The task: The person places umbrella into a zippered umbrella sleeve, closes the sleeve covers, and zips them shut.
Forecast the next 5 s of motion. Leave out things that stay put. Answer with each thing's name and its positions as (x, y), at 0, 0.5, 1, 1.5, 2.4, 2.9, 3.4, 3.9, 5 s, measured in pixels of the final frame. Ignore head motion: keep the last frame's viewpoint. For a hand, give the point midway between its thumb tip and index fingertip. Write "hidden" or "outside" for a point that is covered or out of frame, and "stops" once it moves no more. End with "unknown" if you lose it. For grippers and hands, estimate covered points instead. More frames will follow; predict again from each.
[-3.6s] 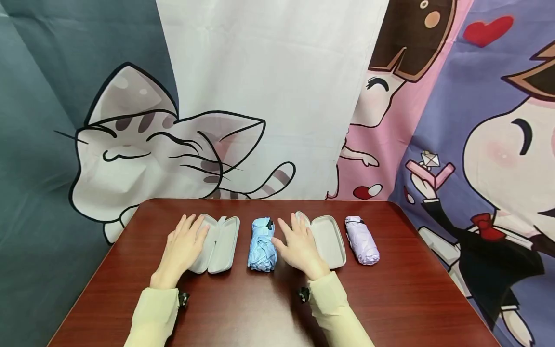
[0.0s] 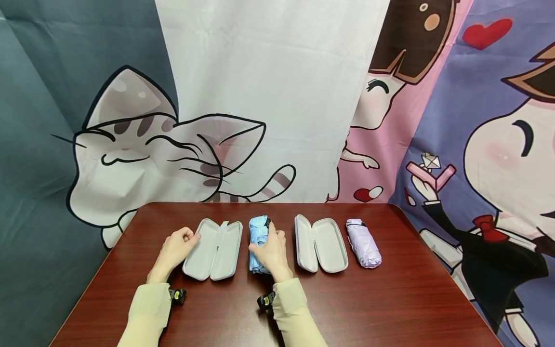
folded blue umbrella: (260, 245) (255, 244) (248, 242) (230, 242) (225, 252) (230, 250) stops
right hand: (261, 234) (257, 233) (248, 230) (231, 229) (221, 240) (225, 239) stops

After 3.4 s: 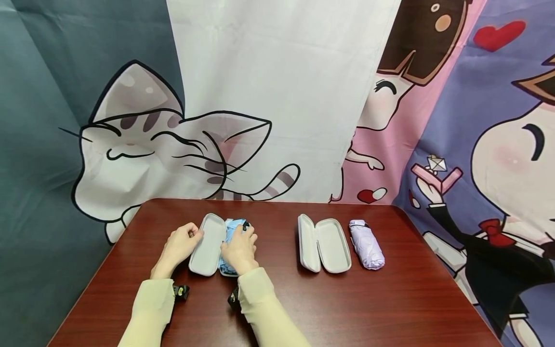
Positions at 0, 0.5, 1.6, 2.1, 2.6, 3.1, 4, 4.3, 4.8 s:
light blue zippered umbrella case: (219, 247) (218, 247) (220, 246) (221, 246) (221, 246) (222, 246) (227, 245) (232, 245) (237, 245)
left hand: (197, 235) (198, 235) (201, 234) (201, 232) (204, 229) (208, 225) (222, 224) (231, 228) (237, 232)
right hand: (230, 235) (229, 235) (231, 233) (255, 232) (249, 244) stops

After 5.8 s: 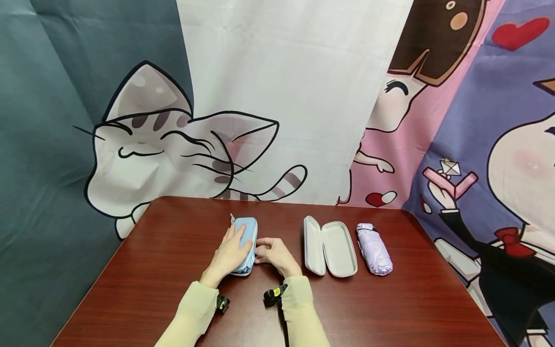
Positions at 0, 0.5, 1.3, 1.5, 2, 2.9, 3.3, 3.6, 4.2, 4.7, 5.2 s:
left hand: (247, 233) (248, 234) (249, 238) (250, 239) (250, 241) (226, 237) (229, 240) (229, 239) (226, 243) (219, 250) (207, 256)
right hand: (252, 249) (251, 251) (252, 251) (252, 249) (249, 230) (236, 249) (239, 251) (240, 252) (240, 254) (237, 253) (234, 252)

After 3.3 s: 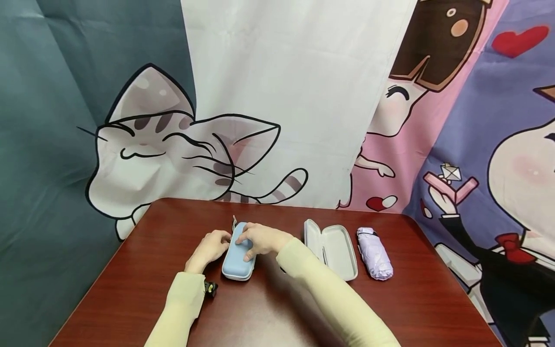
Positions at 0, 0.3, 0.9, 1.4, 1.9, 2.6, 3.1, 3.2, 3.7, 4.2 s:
left hand: (229, 243) (229, 242) (226, 245) (219, 252) (207, 258) (205, 259) (205, 254) (206, 254) (205, 254) (206, 259)

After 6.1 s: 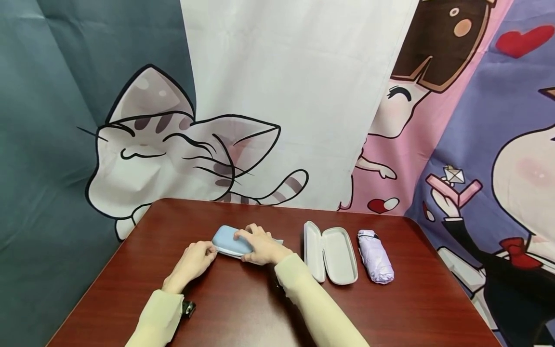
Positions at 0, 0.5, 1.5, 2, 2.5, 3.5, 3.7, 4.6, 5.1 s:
left hand: (214, 256) (221, 258) (228, 261) (226, 259) (216, 262) (203, 264) (203, 265) (205, 263) (208, 263)

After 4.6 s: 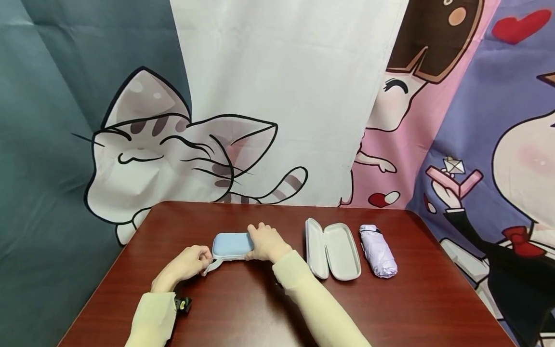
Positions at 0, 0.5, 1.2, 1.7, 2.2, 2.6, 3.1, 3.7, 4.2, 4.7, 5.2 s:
left hand: (207, 265) (211, 264) (213, 261) (222, 249) (223, 241) (226, 237) (226, 238) (219, 232) (238, 223) (267, 223) (295, 226)
right hand: (246, 247) (246, 248) (244, 248) (247, 246) (244, 252) (240, 255) (240, 255) (253, 252) (306, 235) (357, 228) (377, 234)

